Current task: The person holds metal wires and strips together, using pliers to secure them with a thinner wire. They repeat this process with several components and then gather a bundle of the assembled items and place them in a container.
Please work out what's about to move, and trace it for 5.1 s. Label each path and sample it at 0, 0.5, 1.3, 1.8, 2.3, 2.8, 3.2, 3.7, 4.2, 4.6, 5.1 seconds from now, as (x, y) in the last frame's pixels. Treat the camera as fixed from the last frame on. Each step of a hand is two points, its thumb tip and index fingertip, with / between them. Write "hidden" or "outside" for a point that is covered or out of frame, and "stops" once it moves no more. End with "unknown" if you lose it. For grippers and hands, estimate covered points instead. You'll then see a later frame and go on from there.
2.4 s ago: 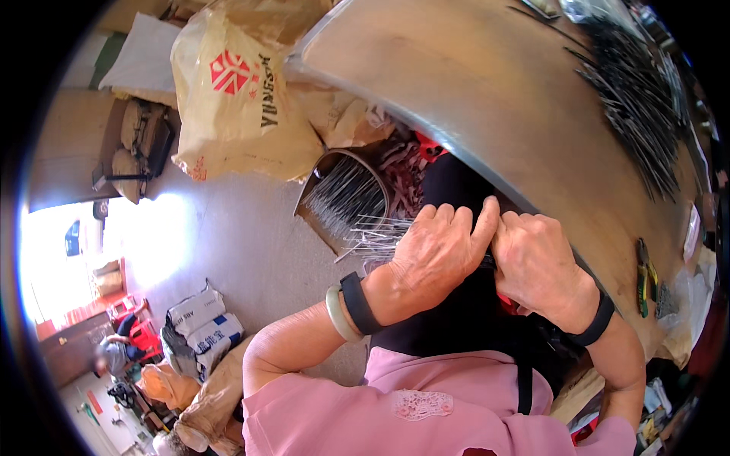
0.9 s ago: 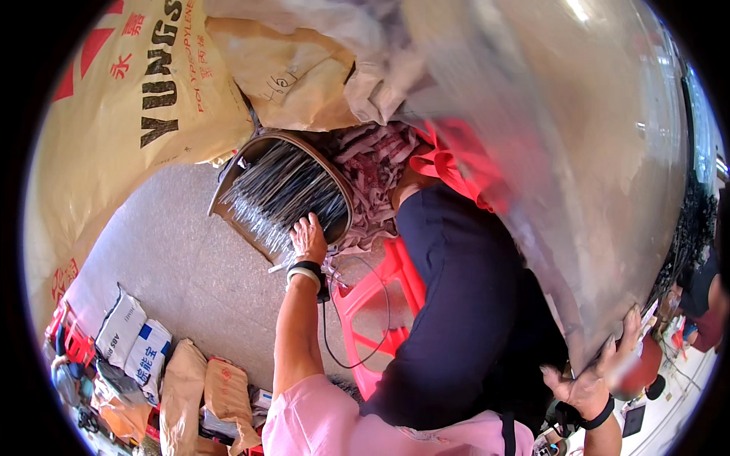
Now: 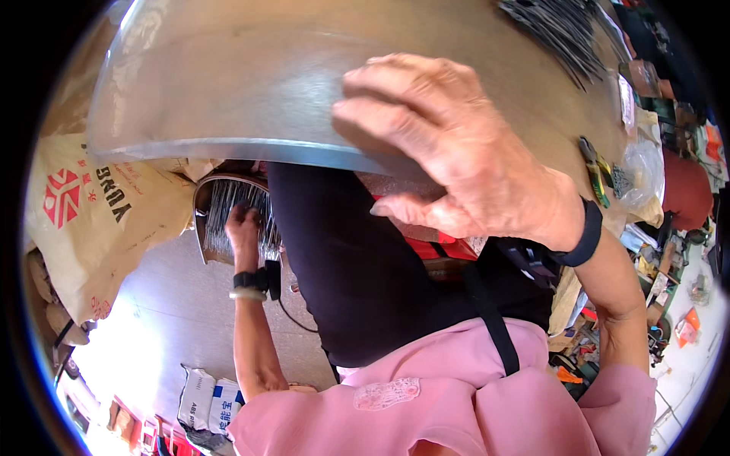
yellow-green pliers: (594, 168) (594, 168) (593, 163) (588, 161) (591, 161) (590, 161) (588, 162) (591, 160) (588, 162) (589, 159) (630, 205)
pile of dark metal strips: (559, 28) (559, 28) outside (506, 2) (521, 23) (504, 28) (458, 26) (469, 40) (428, 43) (456, 40) (505, 34)
left hand: (252, 214)/(246, 204) (448, 176)/(444, 135) unknown
right hand: (403, 188)/(355, 109) (573, 232)/(599, 203) (565, 197)/(591, 173) (562, 196)/(589, 172) (566, 190)/(591, 171) (565, 192)/(590, 173) (563, 196)/(587, 173) (565, 195)/(589, 171) (564, 202)/(585, 178) (564, 192)/(588, 174) (610, 227)/(607, 213)

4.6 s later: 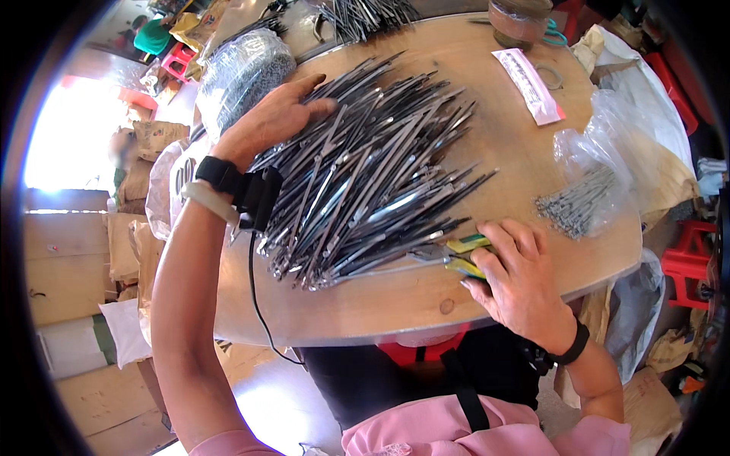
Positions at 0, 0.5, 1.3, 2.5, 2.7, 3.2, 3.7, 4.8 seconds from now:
yellow-green pliers: (452, 254) (530, 274) (540, 199) (600, 282) (582, 279) (442, 323) (433, 343) (464, 361)
pile of dark metal strips: (359, 177) (365, 159) (353, 178) stops
hinged metal rib: hidden hidden hidden (382, 326) (391, 325) (401, 339) (384, 355) (428, 373)
thin wire with looped end: hidden hidden hidden (627, 304) (484, 335) (434, 359) (396, 393) (428, 347)
left hand: (329, 102)/(326, 76) (358, 168)/(347, 143) (287, 284)/(292, 273) (393, 393)/(415, 354) (422, 365)/(427, 348) (420, 381)/(421, 374) (394, 379)/(411, 364) (412, 368)/(417, 366)
right hand: (477, 286)/(481, 260) (523, 319)/(536, 291) (574, 221)/(570, 210) (610, 305)/(601, 295) (566, 327)/(559, 306) (477, 341)/(466, 329) (472, 363)/(459, 349) (472, 393)/(471, 370)

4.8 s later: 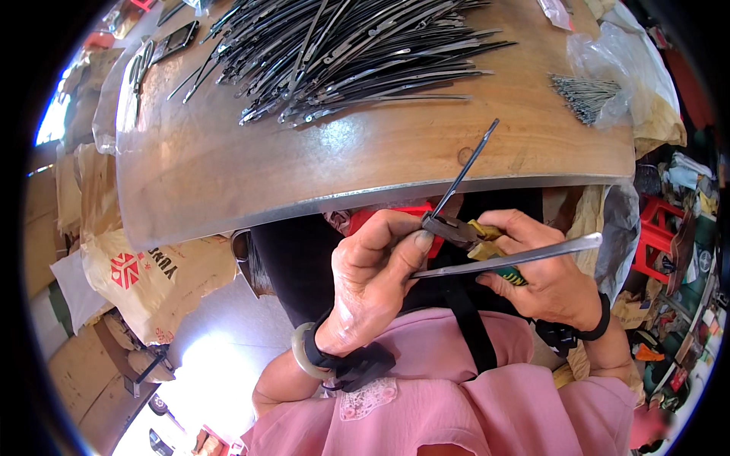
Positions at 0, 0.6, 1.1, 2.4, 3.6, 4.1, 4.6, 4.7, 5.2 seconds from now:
yellow-green pliers: (477, 239) (407, 217) (401, 213) (552, 81) (631, 87) (647, 161) (608, 144) (618, 146) (480, 197)
hinged metal rib: (439, 251) (323, 181) (337, 184) hidden (230, 166) stops
hinged metal rib: hidden hidden hidden (308, 55) (300, 189) (266, 137) (375, 200) (370, 211) (412, 228)
thin wire with looped end: (439, 214) (375, 253) hidden hidden hidden hidden hidden hidden hidden
thin wire with looped end: hidden hidden hidden hidden hidden hidden (483, 218) (487, 214) (445, 248)
left hand: (424, 238)/(430, 234) (313, 176)/(327, 171) (330, 168)/(352, 163) (281, 109)/(285, 86) (282, 261)/(280, 223) (319, 298)/(330, 250) (391, 263)/(399, 223) (395, 259)/(393, 233) (413, 284)/(404, 284)
right hand: (486, 284)/(489, 250) (412, 263)/(402, 231) (406, 258)/(398, 219) (583, 109)/(580, 95) (652, 134)/(660, 118) (635, 189)/(629, 177) (591, 195)/(580, 175) (588, 197)/(581, 175) (499, 228)/(502, 202)

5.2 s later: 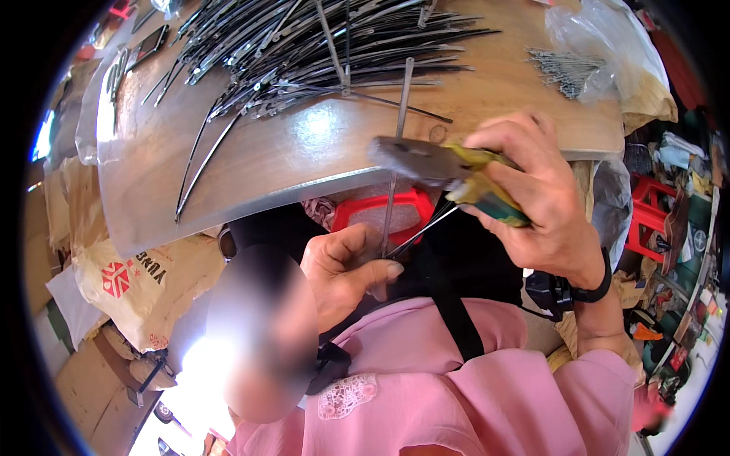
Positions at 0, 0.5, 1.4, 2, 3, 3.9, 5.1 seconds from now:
yellow-green pliers: (459, 173) (433, 199) (453, 220) (422, 240) (547, 25) (531, 52) (646, 91)
hinged metal rib: (202, 163) (202, 163) (202, 163) (202, 163) (182, 171) (163, 174) (162, 182)
hinged metal rib: (390, 211) (376, 236) (391, 258) (365, 257) (176, 177) (158, 181) (159, 185)
hinged metal rib: (338, 46) (338, 46) (338, 46) (338, 46) (338, 46) (338, 46) (222, 190)
thin wire with looped end: (424, 229) (378, 280) (391, 214) hidden hidden hidden hidden
left hand: (394, 270)/(384, 270) (371, 252)/(391, 219) (371, 237)/(383, 225) (353, 242)/(359, 228) (165, 216)/(161, 207) (158, 222)/(154, 218) (246, 231)/(257, 187)
right hand: (482, 206)/(483, 177) (484, 226)/(475, 202) (461, 277)/(457, 231) (445, 275)/(438, 241) (560, 63)/(558, 44) (570, 76)/(563, 57) (643, 131)/(632, 101)

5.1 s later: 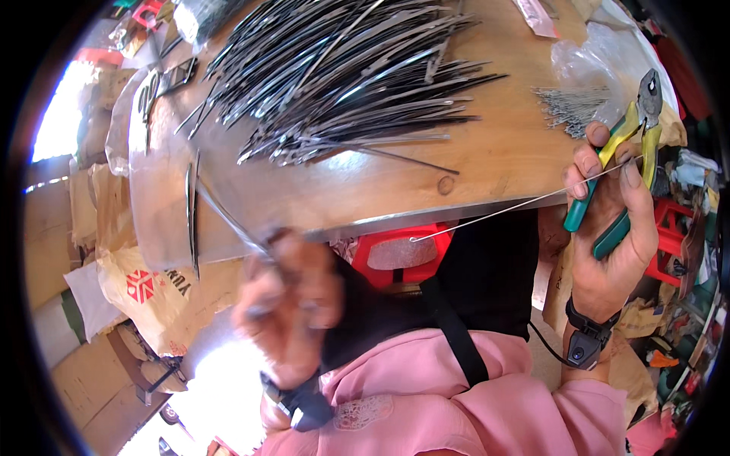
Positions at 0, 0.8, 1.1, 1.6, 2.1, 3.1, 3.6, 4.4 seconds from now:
yellow-green pliers: (639, 131) (622, 185) (536, 208) (495, 214) (442, 241) (486, 253) (437, 273) (418, 272)
hinged metal rib: (251, 239) (367, 275) (379, 279) (374, 270) (375, 274) (344, 266) (374, 289) (376, 278)
thin wire with looped end: (513, 207) (488, 261) (462, 278) (436, 277) (412, 300) (372, 245) stops
left hand: (272, 274)/(281, 237) (400, 293)/(407, 268) (413, 298)/(423, 290) (405, 301)/(412, 297) (403, 316)/(410, 305) (360, 261)/(370, 263) (359, 270)/(359, 270) (363, 269)/(366, 268)
right hand: (634, 175)/(624, 144) (575, 253)/(580, 224) (487, 277)/(491, 260) (466, 266)/(468, 249) (480, 270)/(480, 249) (461, 314)/(472, 262) (447, 324)/(442, 280) (437, 307)/(425, 273)

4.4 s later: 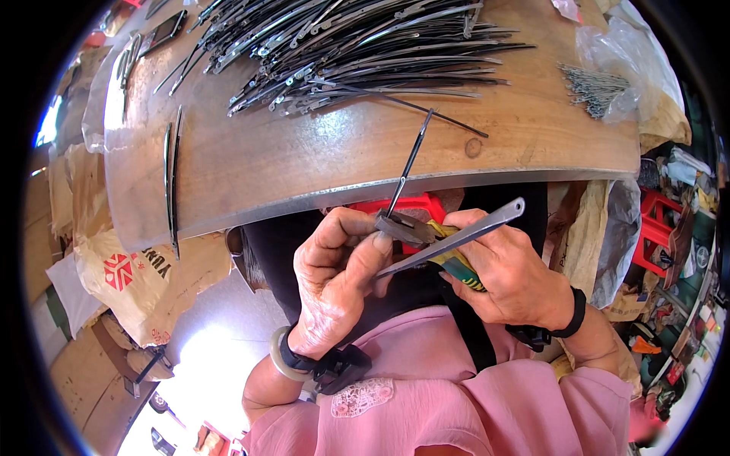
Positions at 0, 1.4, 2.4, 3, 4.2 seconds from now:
yellow-green pliers: (436, 243) (415, 240) (566, 93) (597, 78) (628, 143)
hinged metal rib: (399, 249) (362, 230) (200, 156) stops
hinged metal rib: hidden hidden (459, 16) (449, 7) (350, 197)
left hand: (381, 237)/(384, 236) (356, 229)/(353, 238) (186, 193)/(175, 172) (454, 39)/(449, 18) (357, 303)/(392, 194)
right hand: (455, 281)/(446, 243) (446, 277)/(446, 245) (597, 121)/(596, 104) (622, 124)/(629, 111) (635, 190)/(620, 174)

